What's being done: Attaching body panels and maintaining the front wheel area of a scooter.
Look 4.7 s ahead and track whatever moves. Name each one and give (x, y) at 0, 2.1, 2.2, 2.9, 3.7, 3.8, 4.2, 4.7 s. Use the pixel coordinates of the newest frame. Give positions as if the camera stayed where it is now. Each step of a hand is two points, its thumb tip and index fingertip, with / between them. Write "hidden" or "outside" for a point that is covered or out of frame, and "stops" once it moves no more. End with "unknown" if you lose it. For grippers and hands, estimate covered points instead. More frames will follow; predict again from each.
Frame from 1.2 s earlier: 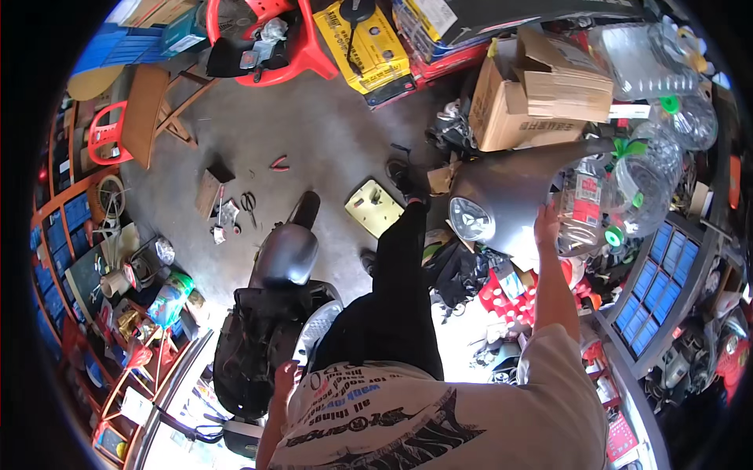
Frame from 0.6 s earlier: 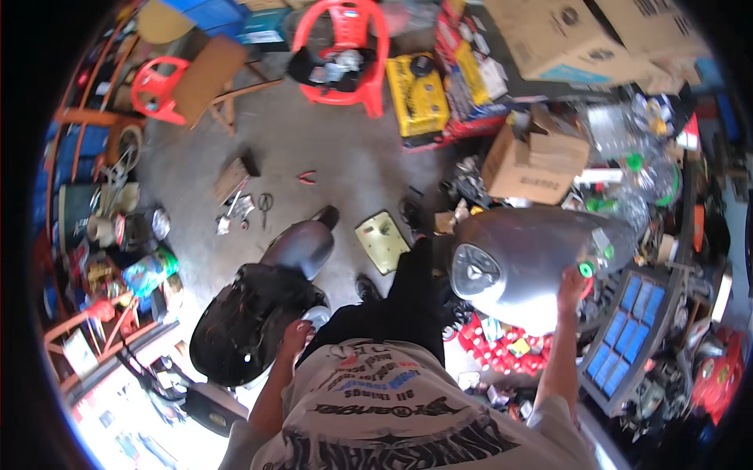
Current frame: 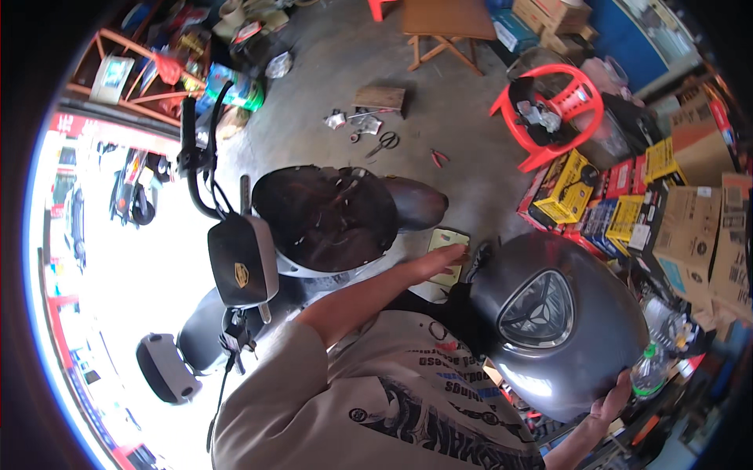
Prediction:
gray scooter front panel with headlight: (562, 323) (521, 43) (512, 35) hidden hidden hidden hidden hidden
scooter handlebar with black display housing: (242, 261) (242, 261) (242, 261) (242, 261) (242, 261) (242, 261) (237, 255) (214, 221)
left hand: (463, 249)/(466, 251) (545, 37)/(511, 9) (536, 25)/(501, 1) (437, 4)/(415, 4) (277, 347)/(261, 361) (275, 358)/(260, 365) (282, 360)/(269, 363) (304, 332)/(282, 345)
right hand: (630, 369)/(624, 364) (504, 39)/(492, 47) (497, 35)/(485, 44) unknown

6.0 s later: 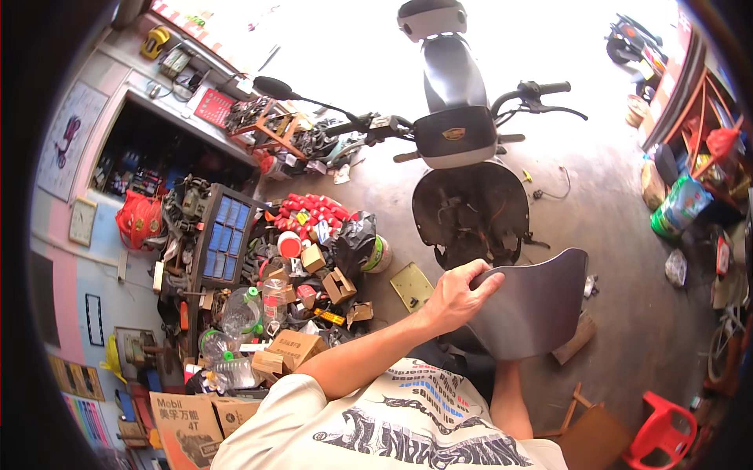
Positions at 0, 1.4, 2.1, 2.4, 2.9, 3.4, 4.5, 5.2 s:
gray scooter front panel with headlight: (526, 308) (471, 257) (471, 261) (470, 260) (476, 267) stops
left hand: (500, 281)/(490, 283) (459, 275)/(446, 273) (456, 289)/(448, 284) (451, 282)/(447, 284) (492, 270)/(489, 277) (490, 274)/(492, 277) stops

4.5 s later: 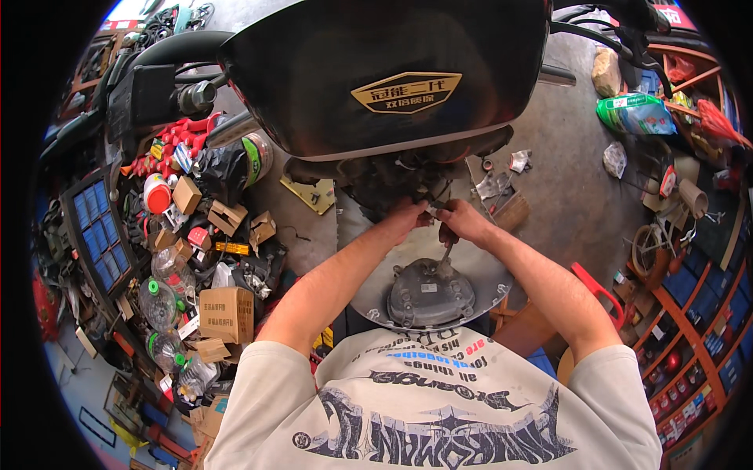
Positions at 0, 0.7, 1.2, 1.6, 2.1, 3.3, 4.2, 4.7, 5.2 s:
gray scooter front panel with headlight: (426, 276) (426, 276) (426, 276) (426, 276) (426, 276) (429, 275) (403, 262) (412, 261) (427, 268)
left hand: (427, 202)/(426, 204) (428, 201)/(427, 202) (430, 202)/(429, 203) (428, 201)/(429, 205) (425, 210)/(422, 222) (365, 220)/(370, 211) (321, 230)/(336, 234) (334, 250)/(345, 255) (368, 224)/(372, 218)
right hand: (441, 213)/(438, 222) (443, 212)/(444, 218) (441, 209)/(442, 214) (439, 210)/(441, 216) (437, 207)/(438, 215) (462, 319)/(473, 314) (444, 274)/(457, 270) (450, 306)/(458, 301) (456, 312)/(467, 307)

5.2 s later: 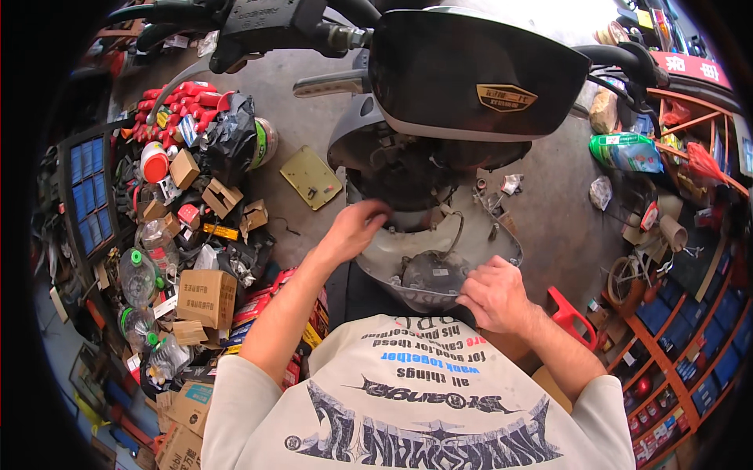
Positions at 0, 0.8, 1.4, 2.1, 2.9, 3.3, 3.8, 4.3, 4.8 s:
gray scooter front panel with headlight: (435, 261) (447, 271) (433, 253) (432, 245) (393, 241) (416, 216) (429, 197) (423, 188) (441, 195)
left hand: (381, 216)/(384, 211) (408, 236)/(412, 228) (411, 233)/(429, 221) (410, 247)/(427, 238) (320, 210)/(322, 203) (357, 211)/(374, 211) (370, 202)/(388, 193) (368, 204)/(385, 197) (377, 207)/(394, 202)
right hand: (463, 301)/(474, 296) (475, 295)/(488, 290) (465, 288)/(475, 281) (458, 274)/(469, 266) (446, 230)/(456, 224) (459, 190)/(467, 190) (480, 166)/(485, 170) (486, 162)/(485, 142) (498, 184)/(494, 152)

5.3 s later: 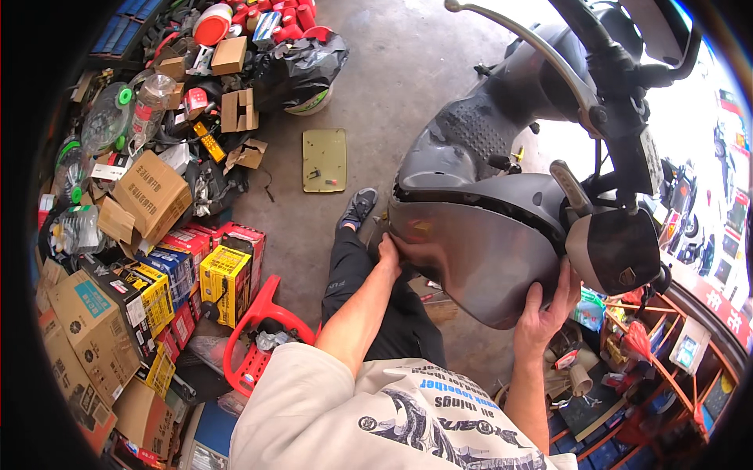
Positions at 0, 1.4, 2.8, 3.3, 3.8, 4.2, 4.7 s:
gray scooter front panel with headlight: (476, 261) (467, 259) (471, 250) (476, 254) (467, 252) (473, 237) (474, 229)
left hand: (383, 233)/(397, 237) (380, 232)/(391, 231) (379, 230)/(392, 231) (385, 231)/(397, 234) (378, 219)/(384, 221) (623, 153)/(638, 154) (607, 75)/(590, 59)
right hand: (538, 288)/(561, 259) (562, 287)/(565, 282) (560, 296)/(560, 287) (486, 289)/(466, 279) (490, 288)/(473, 278) (482, 279)/(467, 267) (481, 272)/(468, 258)

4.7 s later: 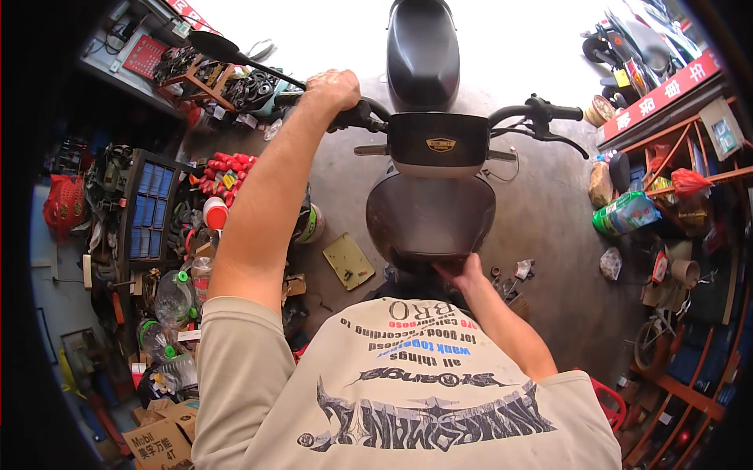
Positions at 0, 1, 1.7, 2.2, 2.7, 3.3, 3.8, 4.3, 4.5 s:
gray scooter front panel with headlight: (431, 221) (435, 222) (437, 226) (437, 226) (432, 225) (419, 219) (417, 203) (419, 210) (419, 214)
scooter handlebar with black display housing: (438, 141) (438, 141) (438, 141) (438, 141) (438, 141) (423, 142) (371, 117) (434, 141) (434, 141)
left hand: (348, 91)/(345, 90) (406, 155)/(410, 150) (408, 163)/(406, 167) (403, 165)/(398, 171) (381, 176)/(382, 172) (338, 79)/(324, 82) (283, 71)/(283, 72) (327, 161)/(328, 150) (357, 257)/(351, 247)
right hand: (461, 244)/(445, 242) (463, 245)/(448, 241) (469, 248)/(457, 246) (468, 252)/(457, 250) (474, 248)/(455, 252) (462, 247)/(439, 254) (446, 242)/(430, 239) (439, 247)/(424, 245) (437, 250)/(424, 249)

